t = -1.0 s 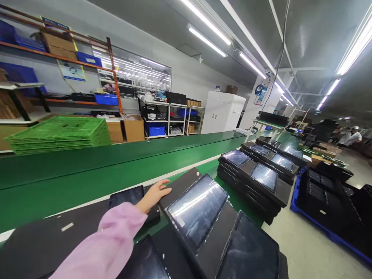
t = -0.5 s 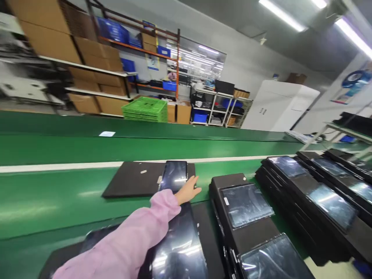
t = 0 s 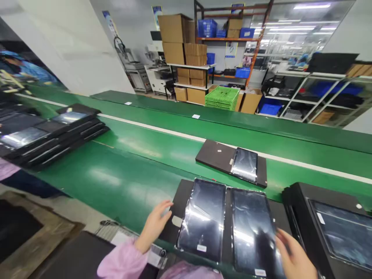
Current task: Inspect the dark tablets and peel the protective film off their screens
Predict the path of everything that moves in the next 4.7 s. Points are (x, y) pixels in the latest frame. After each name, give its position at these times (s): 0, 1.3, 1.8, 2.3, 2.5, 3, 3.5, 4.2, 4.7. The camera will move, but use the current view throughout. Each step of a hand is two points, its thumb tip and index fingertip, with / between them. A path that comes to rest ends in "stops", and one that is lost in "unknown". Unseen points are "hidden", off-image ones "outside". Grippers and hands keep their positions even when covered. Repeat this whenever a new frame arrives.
dark tablet with clear film: (255, 231) (255, 231) (255, 231) (255, 231) (255, 231) (251, 232) (250, 236) (246, 231) (245, 234)
left hand: (169, 211)/(173, 205) (168, 216)/(169, 220) unknown
right hand: (273, 236)/(273, 231) (229, 217)/(230, 217) unknown

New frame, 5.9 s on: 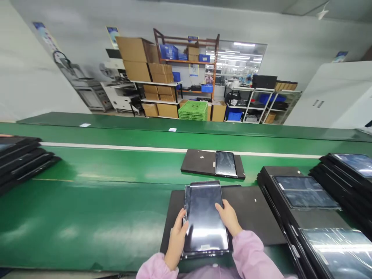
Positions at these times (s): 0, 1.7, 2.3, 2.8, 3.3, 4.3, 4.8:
dark tablet with clear film: (205, 225) (210, 207) (206, 203) (203, 196) (202, 191) (204, 200) (208, 206)
dark tablet with clear film: (206, 215) (209, 203) (209, 206) (207, 200) (207, 196) (208, 205) (212, 209)
left hand: (186, 220)/(186, 211) (189, 203)/(190, 208) (206, 172)/(204, 166) (205, 173)/(204, 168) (204, 173)/(203, 168) (205, 180)/(204, 166) (203, 205)/(201, 190)
right hand: (217, 205)/(220, 206) (219, 216)/(218, 214) (208, 180)/(207, 180) (206, 174)/(206, 170) (205, 173)/(205, 170) (206, 181)/(205, 168) (212, 194)/(211, 181)

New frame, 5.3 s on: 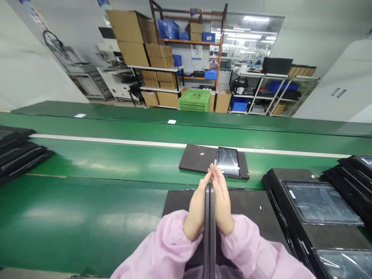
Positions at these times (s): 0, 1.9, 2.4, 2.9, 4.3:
dark tablet with clear film: (207, 229) (235, 226) (233, 230) (221, 220) (229, 242)
dark tablet with clear film: (213, 229) (259, 219) (262, 230) (237, 226) (239, 249)

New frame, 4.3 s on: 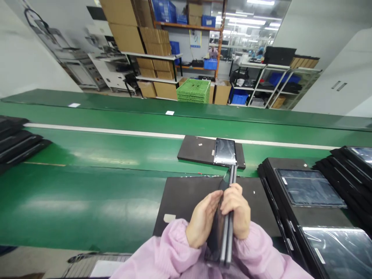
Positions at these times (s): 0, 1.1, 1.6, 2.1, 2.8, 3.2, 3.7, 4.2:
dark tablet with clear film: (223, 217) hidden (208, 208) (188, 199) (210, 190) (223, 197) (227, 190) (192, 204)
dark tablet with clear film: (231, 217) hidden hidden (255, 196) (259, 201) (259, 201) (259, 201) (249, 205)
left hand: (207, 194)/(219, 194) (200, 217)/(200, 207) (191, 210)/(189, 210) (180, 208)/(178, 203) (193, 212)/(192, 207) (200, 220)/(203, 208) (223, 220)/(223, 193) (179, 193)/(179, 190)

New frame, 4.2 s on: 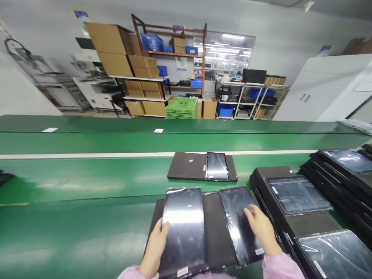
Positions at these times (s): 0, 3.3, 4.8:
black foam tray: (311, 223) (212, 232) (208, 231)
dark tablet with clear film: (298, 194) (190, 230) (187, 233)
dark tablet with clear film: (340, 257) (229, 221) (224, 219)
left hand: (169, 219)/(170, 216) (173, 251)/(176, 246) (161, 235)/(171, 214)

